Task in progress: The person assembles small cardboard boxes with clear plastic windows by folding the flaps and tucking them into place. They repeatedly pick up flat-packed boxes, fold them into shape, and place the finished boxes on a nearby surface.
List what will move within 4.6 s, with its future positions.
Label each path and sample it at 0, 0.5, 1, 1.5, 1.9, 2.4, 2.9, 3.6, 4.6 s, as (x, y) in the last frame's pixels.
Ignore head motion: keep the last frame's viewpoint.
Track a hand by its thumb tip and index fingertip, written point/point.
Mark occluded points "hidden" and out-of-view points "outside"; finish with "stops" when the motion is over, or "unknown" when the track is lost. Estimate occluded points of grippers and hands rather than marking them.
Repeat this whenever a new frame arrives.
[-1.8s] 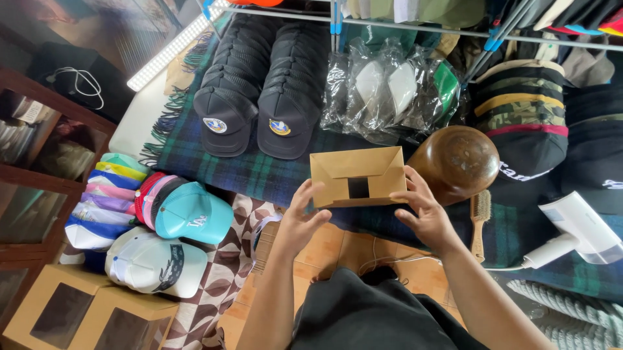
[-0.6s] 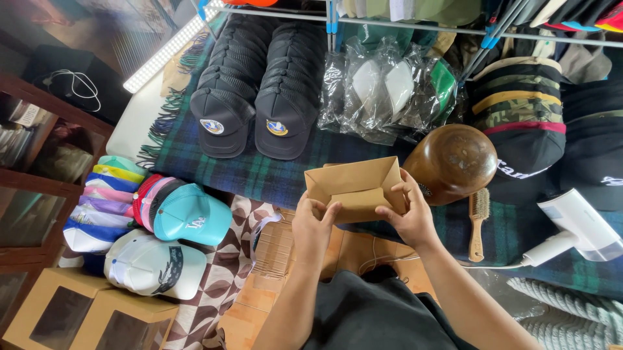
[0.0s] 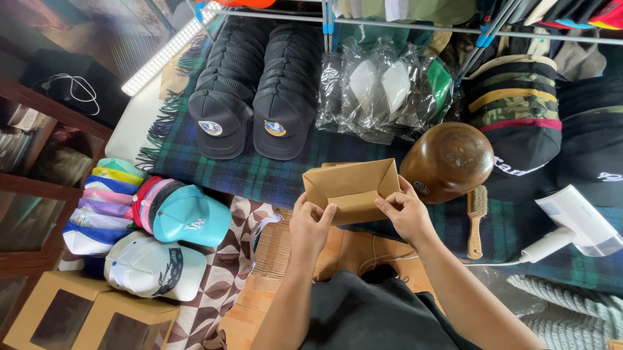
brown cardboard box with clear window: (352, 192) (358, 189) (361, 169) (360, 181) (363, 197) (365, 191) (368, 188) (369, 187) (374, 188)
left hand: (333, 206)/(321, 217) (336, 208)/(306, 185) (316, 205)/(317, 184) (314, 206)/(315, 191) (323, 194)/(316, 186) (323, 188)/(319, 180) (336, 208)/(331, 190) (334, 207)/(333, 202) (335, 213)/(337, 207)
right hand: (377, 201)/(382, 208) (380, 198)/(405, 172) (424, 194)/(419, 174) (413, 208)/(413, 188) (403, 193)/(410, 166) (397, 206)/(413, 162) (407, 203)/(413, 181) (404, 202)/(402, 193) (380, 217)/(380, 216)

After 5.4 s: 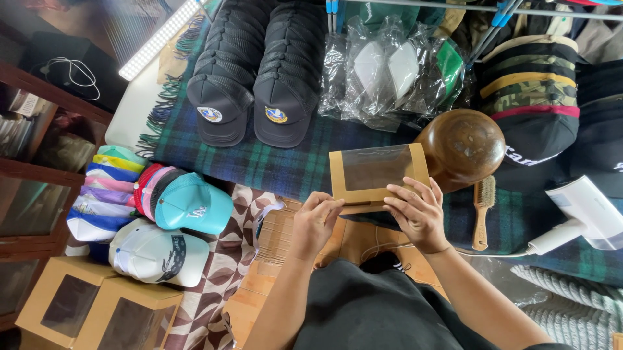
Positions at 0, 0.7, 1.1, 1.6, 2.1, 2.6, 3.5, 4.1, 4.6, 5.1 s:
left hand: (340, 206)/(344, 203) (352, 209)/(340, 200) (378, 209)/(348, 195) (382, 209)/(355, 197) (386, 209)/(359, 196) (384, 205)/(369, 196) (386, 212)/(367, 192) (382, 210)/(360, 186) (373, 207)/(355, 189) (367, 202)/(353, 193)
right hand: (384, 205)/(385, 201) (384, 200)/(390, 192) (389, 216)/(397, 184) (391, 210)/(399, 186) (387, 202)/(395, 177) (387, 198)/(395, 173) (382, 201)/(385, 155) (388, 206)/(385, 144) (391, 215)/(391, 167) (396, 204)/(404, 161)

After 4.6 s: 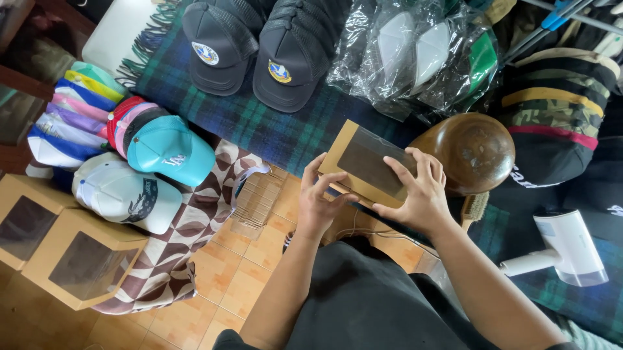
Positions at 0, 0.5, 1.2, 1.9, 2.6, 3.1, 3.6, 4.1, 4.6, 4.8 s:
brown cardboard box with clear window: (368, 167) (371, 168) (298, 197) outside outside outside outside stops
left hand: (359, 196)/(345, 174) (354, 190)/(342, 178) (265, 246)/(252, 214) outside outside/(7, 265) (2, 274)/(28, 261) (34, 275)/(31, 270) (52, 292)/(55, 282) (304, 253)/(314, 245) (450, 339)/(456, 337)
right hand: (375, 208)/(388, 159) (384, 200)/(404, 156) (376, 202)/(365, 165) outside (17, 177)/(37, 176) (14, 185)/(44, 190) (44, 190)/(77, 190) (129, 240)/(142, 227) (358, 293)/(358, 274) outside

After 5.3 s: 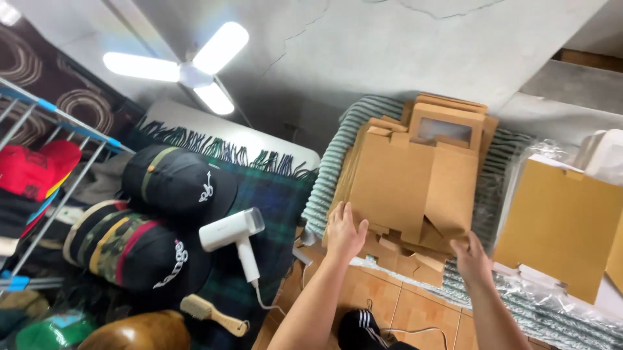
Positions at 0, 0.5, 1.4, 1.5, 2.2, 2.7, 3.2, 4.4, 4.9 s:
brown cardboard box with clear window: (414, 180) (419, 183) (256, 291) (215, 349) outside outside outside outside outside
left hand: (364, 222)/(348, 205) (368, 215)/(350, 203) outside outside outside outside outside outside outside
right hand: (454, 241)/(469, 232) (460, 239)/(478, 232) (342, 312)/(332, 318) outside/(307, 331) outside outside outside outside outside

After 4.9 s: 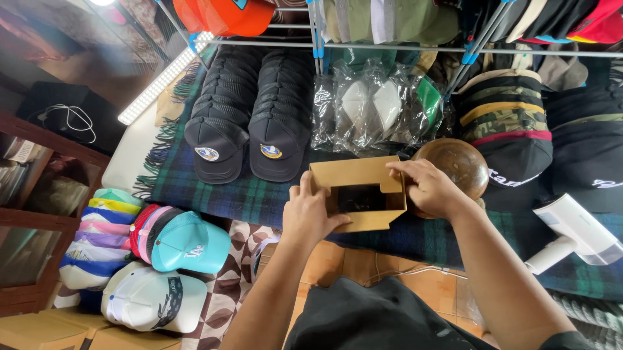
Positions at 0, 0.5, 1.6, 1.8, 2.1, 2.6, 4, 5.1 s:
brown cardboard box with clear window: (358, 193) (356, 194) (357, 189) (359, 184) (364, 195) (366, 199) (366, 179) (362, 219)
left hand: (348, 221)/(327, 195) (354, 220)/(324, 167) (334, 199)/(311, 178) (327, 199)/(320, 184) (338, 206)/(335, 217) (341, 218)/(336, 231) (310, 226)/(315, 209) (343, 257)/(311, 223)
right hand: (411, 185)/(388, 164) (379, 195)/(374, 172) (383, 193)/(402, 156) (406, 197)/(403, 175) (389, 204)/(386, 210) (384, 210)/(390, 222) (446, 209)/(422, 184) (413, 229)/(419, 216)

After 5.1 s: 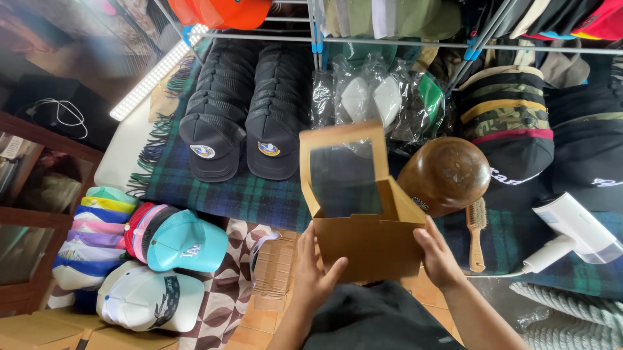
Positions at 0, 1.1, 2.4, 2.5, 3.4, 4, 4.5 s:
brown cardboard box with clear window: (362, 219) (370, 198) stops
left hand: (343, 258)/(310, 224) (339, 222)/(315, 189) (331, 216)/(333, 213) (330, 218)/(331, 215) (332, 221)/(331, 219) (334, 225)/(331, 221) (335, 226)/(332, 223)
right hand: (414, 229)/(419, 216) (423, 203)/(435, 173) (408, 207)/(414, 194) (407, 208)/(412, 197) (377, 225)/(374, 222) stops

